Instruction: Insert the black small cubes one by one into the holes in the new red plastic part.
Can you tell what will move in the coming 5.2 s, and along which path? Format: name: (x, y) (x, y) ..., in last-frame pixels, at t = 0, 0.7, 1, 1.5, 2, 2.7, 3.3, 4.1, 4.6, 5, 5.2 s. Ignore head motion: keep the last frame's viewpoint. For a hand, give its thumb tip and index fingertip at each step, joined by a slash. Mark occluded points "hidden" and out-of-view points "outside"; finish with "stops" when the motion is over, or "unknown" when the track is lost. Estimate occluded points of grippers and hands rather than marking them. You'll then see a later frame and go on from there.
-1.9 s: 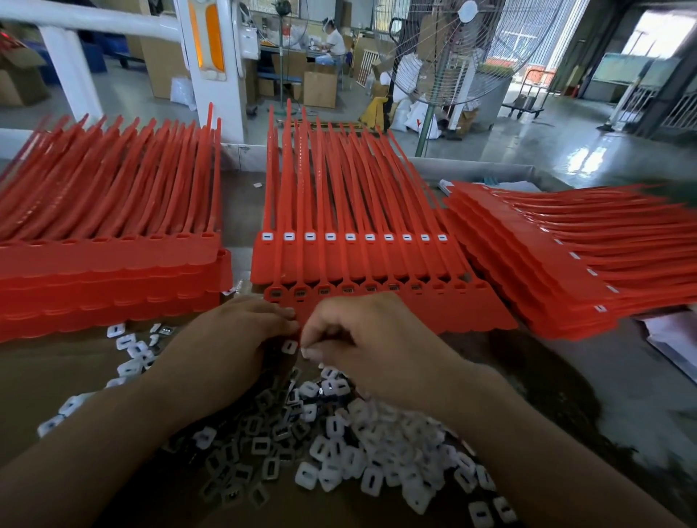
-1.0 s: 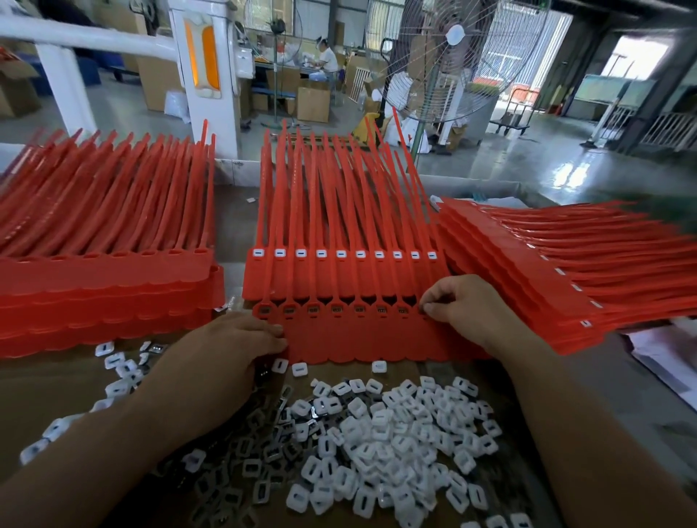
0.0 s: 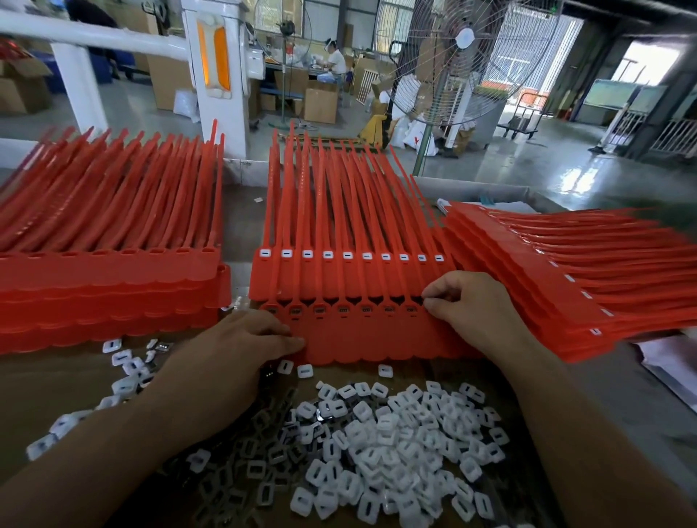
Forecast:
small black metal insert: hidden hidden hidden (294, 398) (295, 392) (456, 297) (446, 315) stops
left hand: (257, 350)/(317, 324) (270, 374)/(306, 346) (275, 374)/(307, 344) (263, 397)/(299, 364) (265, 379)/(306, 356) (261, 346)/(317, 321) (263, 346)/(317, 321) (263, 348)/(317, 324) (273, 358)/(315, 334) (270, 366)/(310, 342) (266, 373)/(305, 349)
right hand: (423, 296)/(416, 292) (267, 430)/(255, 409) (269, 419)/(261, 409) (285, 384)/(277, 386) (290, 390)/(287, 385) (458, 290)/(450, 294) (446, 309)/(441, 310) (421, 294)/(420, 296) (281, 421)/(268, 406) (275, 440)/(262, 420) (272, 436)/(263, 416)

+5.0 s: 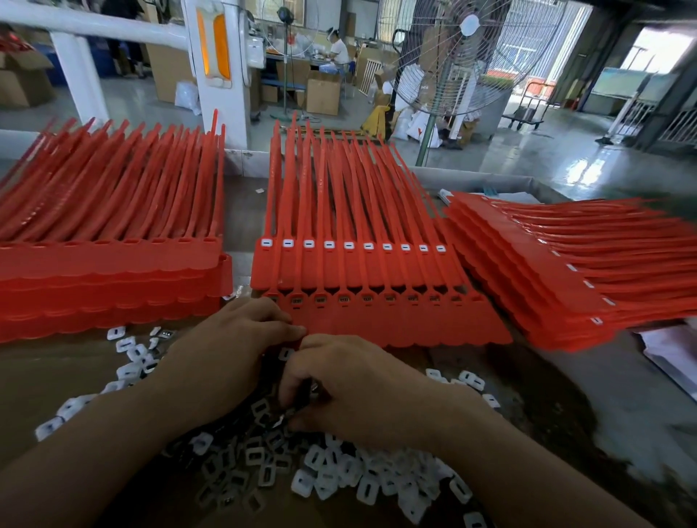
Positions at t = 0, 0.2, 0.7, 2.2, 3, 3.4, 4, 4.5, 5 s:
small black metal insert: hidden (284, 408) (288, 386) (460, 276) (467, 299) (467, 300) (467, 297) (471, 303) (469, 306)
left hand: (273, 348)/(313, 325) (270, 355)/(307, 332) (257, 376)/(295, 346) (252, 331)/(306, 309) (265, 325)/(314, 302) (271, 322)/(320, 296) (270, 321)/(318, 298) (264, 328)/(315, 303) (267, 330)/(316, 303)
right hand: (279, 417)/(266, 398) (276, 413)/(266, 394) (279, 394)/(279, 381) (454, 270)/(457, 274) (473, 292)/(459, 292) (472, 293)/(457, 291) (472, 291)/(459, 288) (478, 295)/(462, 296) (475, 300)/(459, 296)

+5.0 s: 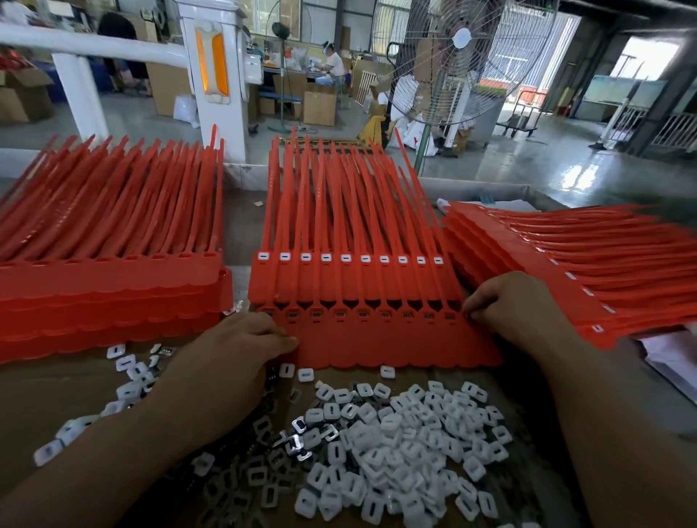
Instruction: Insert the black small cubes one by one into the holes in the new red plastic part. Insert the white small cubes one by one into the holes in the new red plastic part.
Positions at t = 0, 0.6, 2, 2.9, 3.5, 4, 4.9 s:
small white slotted cube: hidden hidden hidden (366, 413) (361, 406) (353, 375) (269, 314)
left hand: (265, 344)/(315, 316) (261, 350)/(308, 326) (283, 376)/(317, 349) (269, 347)/(317, 326) (270, 351)/(316, 332) (276, 353)/(320, 325) (280, 364)/(306, 349)
right hand: (474, 309)/(457, 305) (477, 299)/(460, 294) (279, 420)/(266, 393) (359, 431)/(340, 400) (348, 405)/(350, 405) (345, 385)/(354, 378) (265, 306)/(257, 302)

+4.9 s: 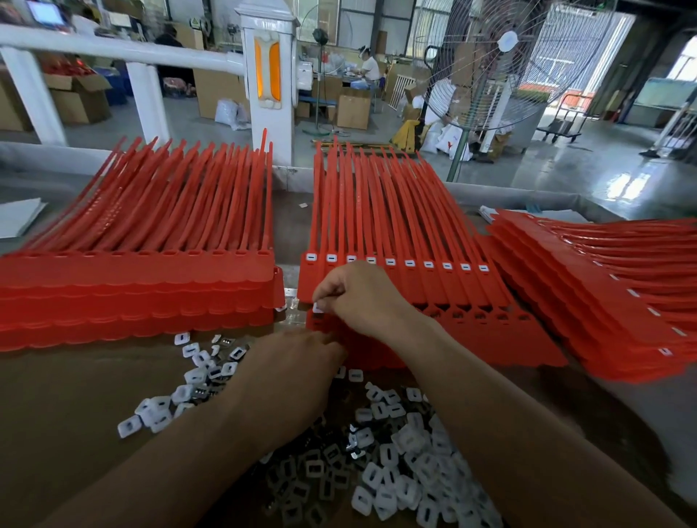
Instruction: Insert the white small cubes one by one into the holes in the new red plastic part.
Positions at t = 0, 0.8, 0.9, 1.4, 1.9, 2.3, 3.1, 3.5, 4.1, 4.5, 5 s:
small white slotted cube: hidden hidden hidden hidden hidden hidden (433, 434) (423, 413) (415, 376) (394, 341) (337, 314)
left hand: (332, 356)/(354, 344) (330, 359)/(348, 351) (330, 359)/(350, 352) (331, 361)/(349, 351) (335, 362)/(354, 346) (331, 356)/(355, 341) (327, 349)/(362, 327) (326, 354)/(361, 330) (327, 353)/(358, 332) (326, 359)/(352, 341) (330, 362)/(353, 345)
right hand: (315, 300)/(306, 296) (311, 311)/(303, 305) (310, 311)/(303, 304) (309, 313)/(306, 299) (316, 301)/(321, 297) (335, 317)/(333, 320) (419, 453)/(412, 425) (410, 420)/(419, 409) (406, 373)/(416, 377) (384, 339)/(385, 335) (335, 306)/(325, 306)

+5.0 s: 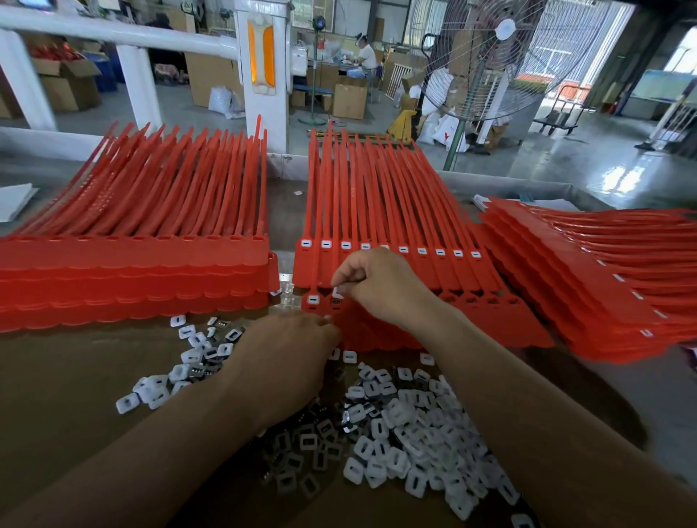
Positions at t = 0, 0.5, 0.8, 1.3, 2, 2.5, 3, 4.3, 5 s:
small white slotted cube: hidden hidden hidden hidden hidden (423, 398) (413, 344) (357, 297) (357, 299)
left hand: (332, 336)/(353, 321) (333, 339)/(352, 326) (332, 336)/(355, 322) (332, 340)/(353, 323) (329, 329)/(357, 314) (331, 326)/(362, 308) (331, 328)/(360, 311) (331, 336)/(352, 320) (337, 336)/(355, 318)
right hand: (335, 284)/(326, 284) (335, 289)/(321, 289) (332, 294)/(324, 287) (330, 294)/(340, 277) (416, 341)/(419, 340) (412, 406)/(413, 392) (400, 333)/(406, 340) (354, 287)/(349, 292) (354, 293)/(346, 293)

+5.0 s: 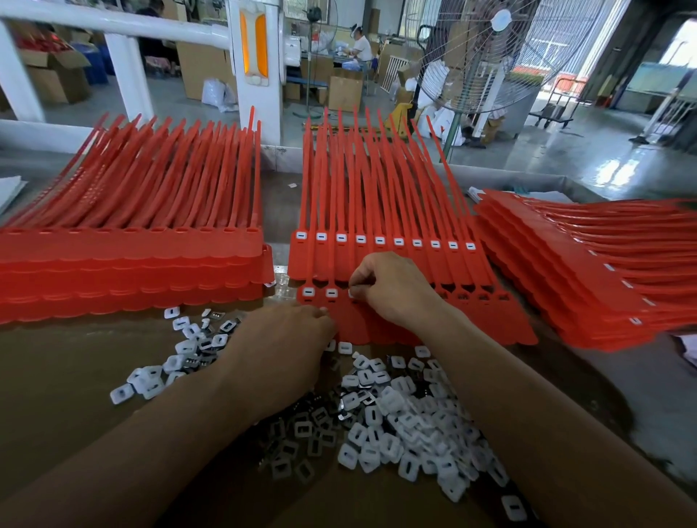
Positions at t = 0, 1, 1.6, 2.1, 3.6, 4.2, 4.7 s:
small white slotted cube: hidden hidden (427, 373) (420, 345) (371, 293) (372, 293) (377, 290)
right hand: (349, 287)/(341, 287) (393, 314)/(392, 311) (414, 381)/(414, 367) (409, 344)/(409, 341) (366, 290)/(361, 284) (366, 291)/(377, 274) (399, 299)/(396, 294)

